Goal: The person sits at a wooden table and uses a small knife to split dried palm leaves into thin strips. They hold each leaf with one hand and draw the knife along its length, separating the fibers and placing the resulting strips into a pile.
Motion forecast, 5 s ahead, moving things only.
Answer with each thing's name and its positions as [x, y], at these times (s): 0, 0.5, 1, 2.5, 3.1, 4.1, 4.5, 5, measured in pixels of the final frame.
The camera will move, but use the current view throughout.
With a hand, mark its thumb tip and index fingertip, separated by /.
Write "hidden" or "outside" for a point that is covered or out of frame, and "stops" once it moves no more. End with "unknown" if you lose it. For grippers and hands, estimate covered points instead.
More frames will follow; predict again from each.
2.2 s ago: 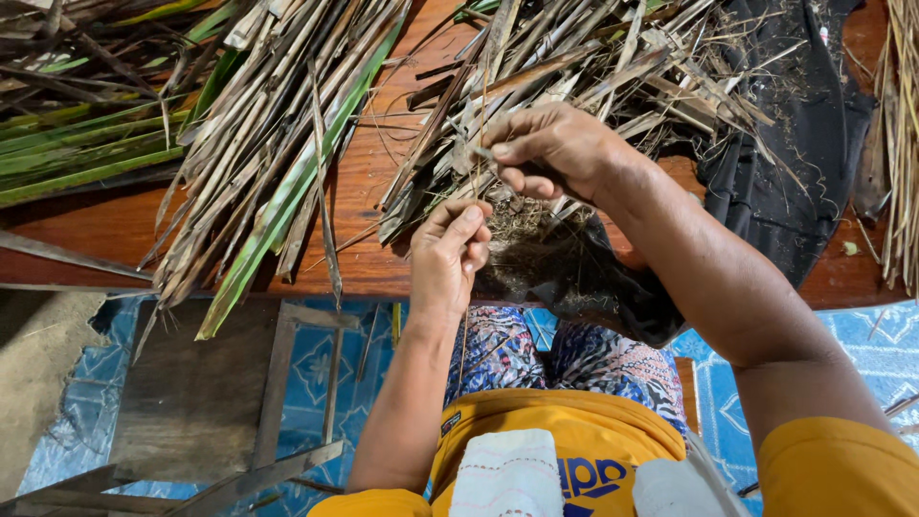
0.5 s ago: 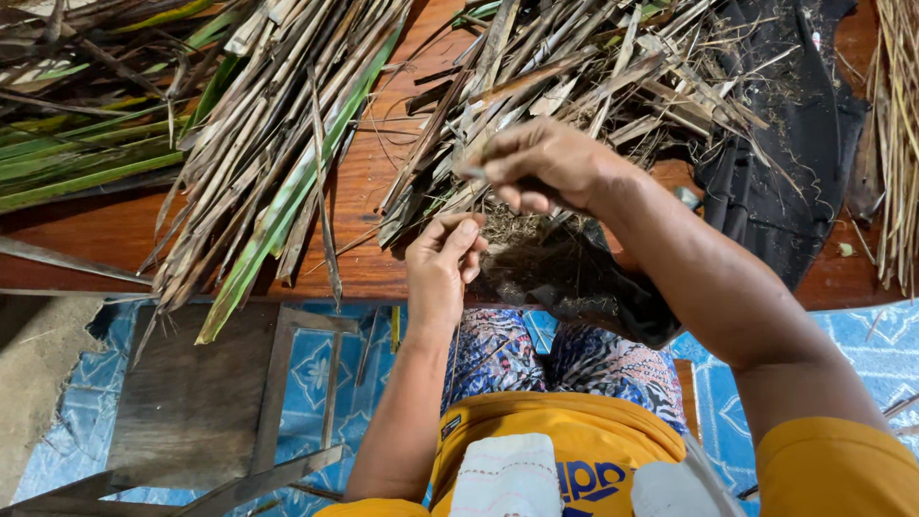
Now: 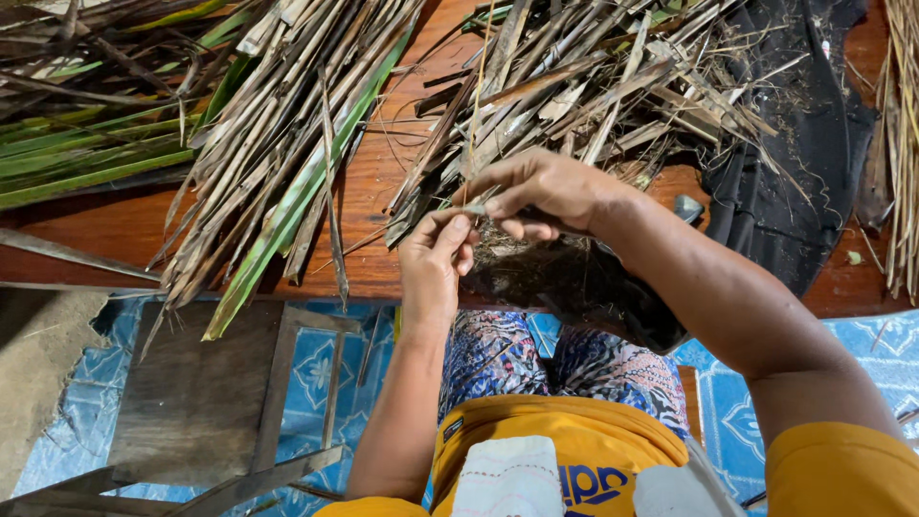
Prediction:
small knife with dark handle: [517, 215] [542, 154] [530, 169] [582, 190] [582, 190] [582, 190] [522, 188] [506, 170]
thin tan palm midrib: [474, 151] [482, 180] [488, 199] hidden hidden hidden hidden hidden
left hand: [464, 220]/[470, 212] [478, 236]/[485, 231] [479, 231]/[486, 227] [407, 188]/[413, 185] [396, 191]/[400, 189] [408, 193]/[400, 186] [414, 197]/[402, 193] [410, 198]/[409, 194]
right hand: [492, 209]/[464, 208] [513, 143]/[492, 141] [508, 158]/[490, 155] [558, 107]/[523, 100] [645, 68]/[590, 52] outside [553, 197]/[540, 168] [523, 172]/[523, 141]

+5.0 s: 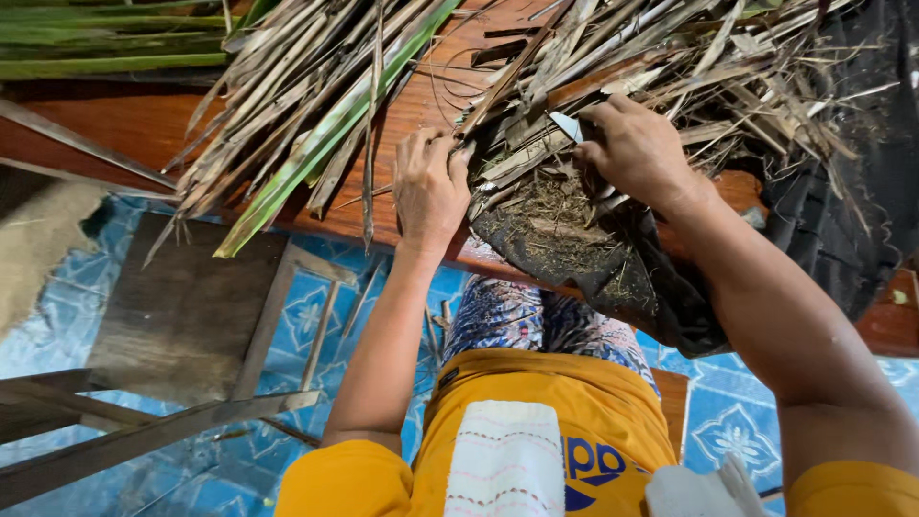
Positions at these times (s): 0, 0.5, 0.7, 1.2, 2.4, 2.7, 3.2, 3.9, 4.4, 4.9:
small knife with dark handle: [577, 135] [592, 134] [590, 135] [590, 136] [589, 133] [590, 134] [588, 132] [593, 128] [599, 124] [600, 125]
long green palm leaf with yellow midrib: [337, 122] [337, 122] [337, 122] [337, 122] [380, 60] [375, 66] [373, 72] [366, 77] [352, 47] [364, 38]
left hand: [457, 150]/[455, 146] [366, 108]/[364, 86] [347, 94]/[339, 79] [333, 81]/[315, 70] [352, 103]/[333, 83] [332, 96]/[327, 90] [341, 104]/[330, 97] [336, 94]/[330, 92] [343, 81]/[323, 77] [324, 62]/[320, 43]

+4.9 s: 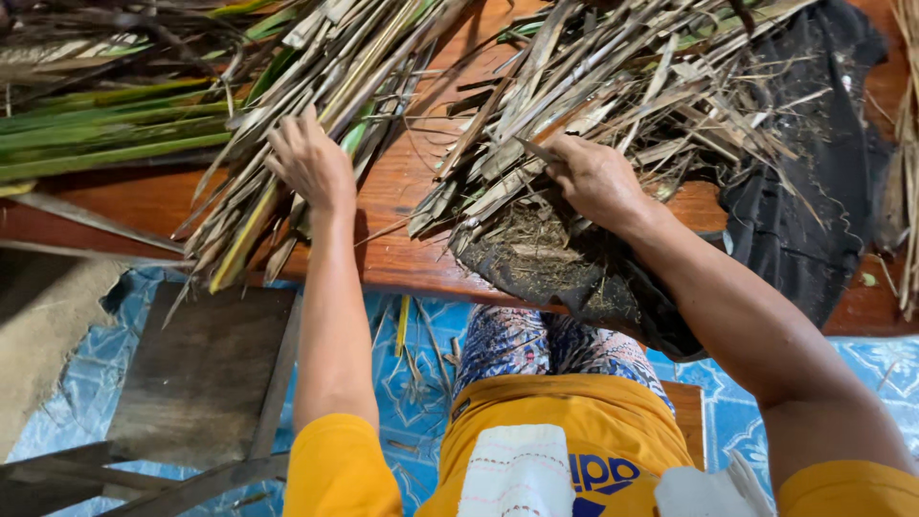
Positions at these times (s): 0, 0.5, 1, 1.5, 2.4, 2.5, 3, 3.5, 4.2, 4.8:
small knife with dark handle: [547, 157] [547, 156] [612, 157] [655, 132] [591, 184] [592, 179] [581, 196] [621, 214] [576, 198] [613, 191]
long green palm leaf with yellow midrib: [337, 108] [303, 5] [509, 110] [594, 135] [557, 110] [558, 109] [559, 112] [593, 113] [559, 125] [560, 147]
left hand: [313, 127]/[308, 112] outside [507, 98]/[510, 90] [573, 178]/[583, 177] [551, 171]/[553, 168] [549, 167]/[552, 171] [535, 177]/[539, 184] [551, 216]/[557, 234] [535, 208]/[545, 215] [491, 191]/[459, 171]
right hand: [548, 174]/[552, 160] [560, 167]/[539, 164] [597, 142]/[569, 111] [640, 96]/[631, 73] [576, 168]/[546, 140] [575, 165]/[546, 136] [566, 190]/[530, 158] [605, 216]/[562, 197] [557, 194]/[541, 187] [598, 125]/[582, 109]

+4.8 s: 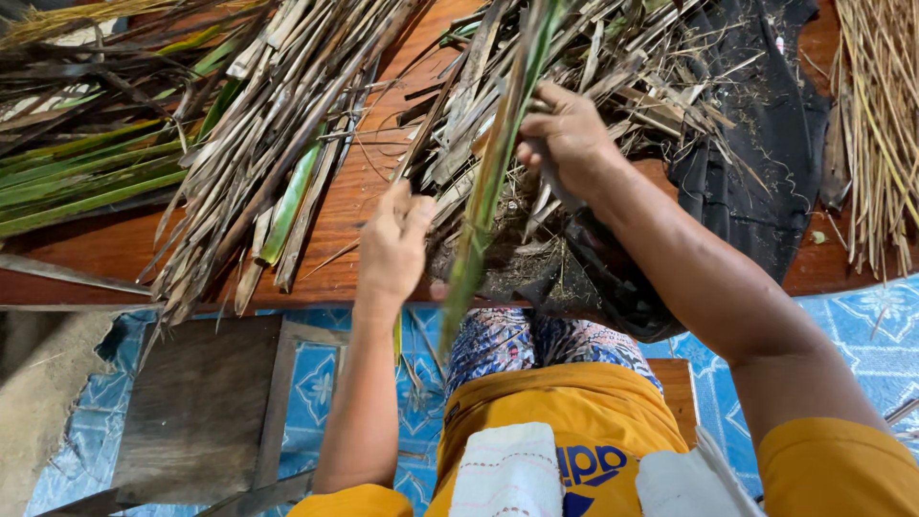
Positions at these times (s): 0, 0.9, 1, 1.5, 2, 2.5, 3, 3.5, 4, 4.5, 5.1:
small knife with dark handle: [553, 180] [552, 184] [576, 165] [613, 128] [639, 114] [536, 80] [543, 142] [548, 144] [564, 125] [514, 183] [534, 148]
long green palm leaf with yellow midrib: [500, 144] [498, 140] [499, 148] [420, 132] [383, 113] [359, 133] [488, 139] [488, 182] [504, 174] [470, 157] [482, 176]
left hand: [429, 197]/[403, 181] [463, 208]/[460, 216] [445, 225]/[444, 225] [322, 219]/[325, 221] [283, 203]/[286, 204] [479, 44]/[432, 32] [488, 144]/[488, 129] [496, 208]/[503, 190] [505, 243]/[502, 229] [478, 215]/[460, 186] [501, 236]/[474, 206]
right hand: [527, 118]/[510, 104] [525, 123]/[540, 102] [558, 99]/[552, 82] [608, 57]/[597, 35] [658, 35]/[656, 36] [542, 94]/[527, 57] [514, 113]/[500, 98] [520, 113]/[504, 103] [536, 85]/[529, 88] [486, 177]/[458, 166] [500, 133]/[488, 132]

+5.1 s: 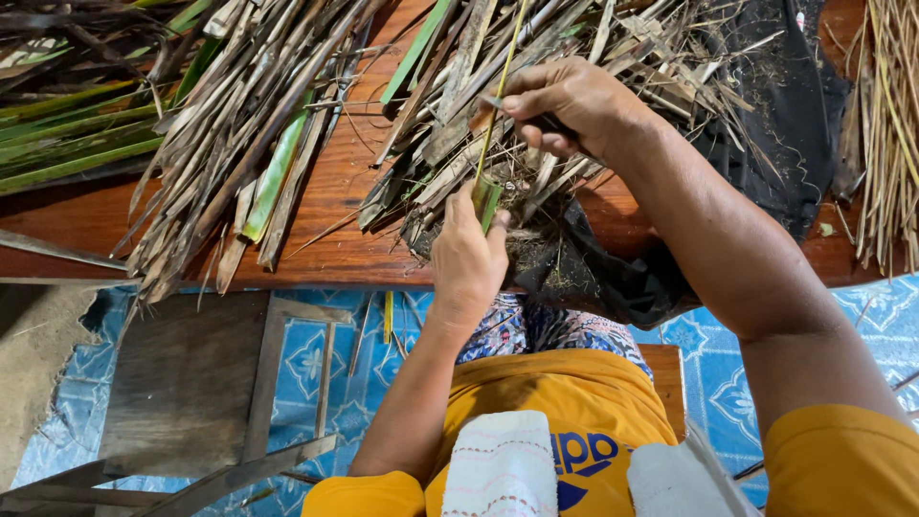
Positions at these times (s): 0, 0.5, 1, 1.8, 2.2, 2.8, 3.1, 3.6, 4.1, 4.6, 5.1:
small knife with dark handle: [543, 122] [522, 170] [529, 165] [531, 153] [577, 79] [526, 166] [535, 160] [604, 55] [539, 142] [539, 130] [520, 184]
long green palm leaf with yellow midrib: [485, 151] [475, 137] [480, 136] [489, 153] [512, 176] [488, 137] [493, 141] [508, 182] [477, 149] [484, 162] [472, 161]
left hand: [503, 216]/[476, 183] [477, 179]/[495, 176] [489, 182]/[511, 173] [499, 193]/[506, 195] [510, 251]/[520, 264] [490, 204]/[509, 205] [496, 208]/[513, 211] [486, 265]/[502, 278] [468, 207]/[487, 198] [475, 228]/[486, 228] [463, 228]/[487, 231]
right hand: [508, 105]/[494, 103] [494, 164]/[467, 156] [502, 158]/[477, 144] [497, 146]/[482, 156] [542, 67]/[543, 67] [498, 163]/[480, 157] [505, 157]/[509, 160] [576, 42]/[579, 46] [507, 135]/[468, 118] [513, 125]/[499, 134] [496, 179]/[459, 171]

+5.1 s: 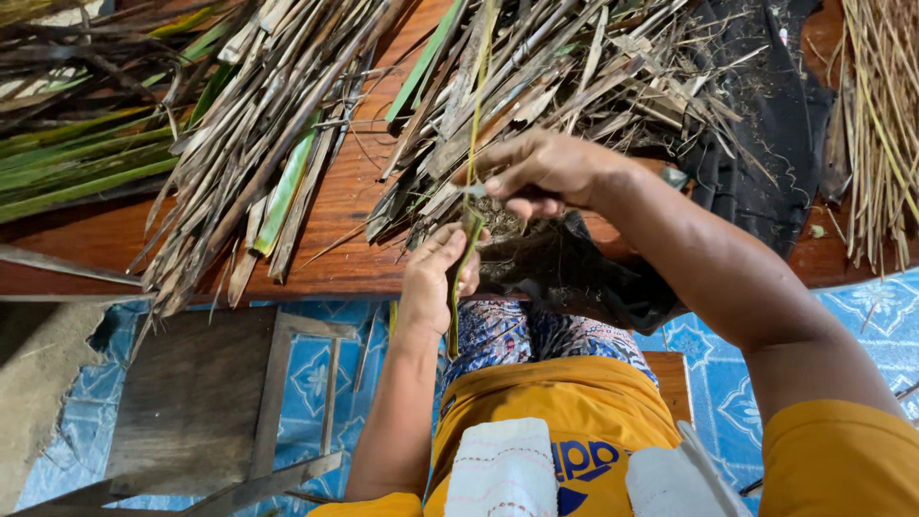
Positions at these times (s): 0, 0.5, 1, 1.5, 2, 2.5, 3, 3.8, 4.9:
small knife with dark handle: [517, 192] [566, 102] [513, 211] [561, 95] [522, 150] [522, 155] [577, 84] [512, 175] [510, 177]
long green palm leaf with yellow midrib: [471, 172] [487, 184] [475, 184] [493, 199] [475, 187] [477, 175] [482, 218] [452, 210] [452, 222]
left hand: [464, 237]/[487, 239] [469, 263]/[486, 269] [460, 244]/[489, 244] [461, 279]/[491, 283] [475, 202]/[495, 193] [474, 179]/[486, 182] [472, 247]/[483, 248] [450, 184]/[467, 183] [448, 239]/[460, 240]
right hand: [494, 188]/[459, 182] [530, 86]/[514, 90] [483, 210]/[477, 217] [530, 79]/[532, 91] [495, 134]/[497, 142] [498, 143]/[488, 142] [559, 57]/[542, 55] [490, 164]/[459, 142] [492, 168]/[471, 163]

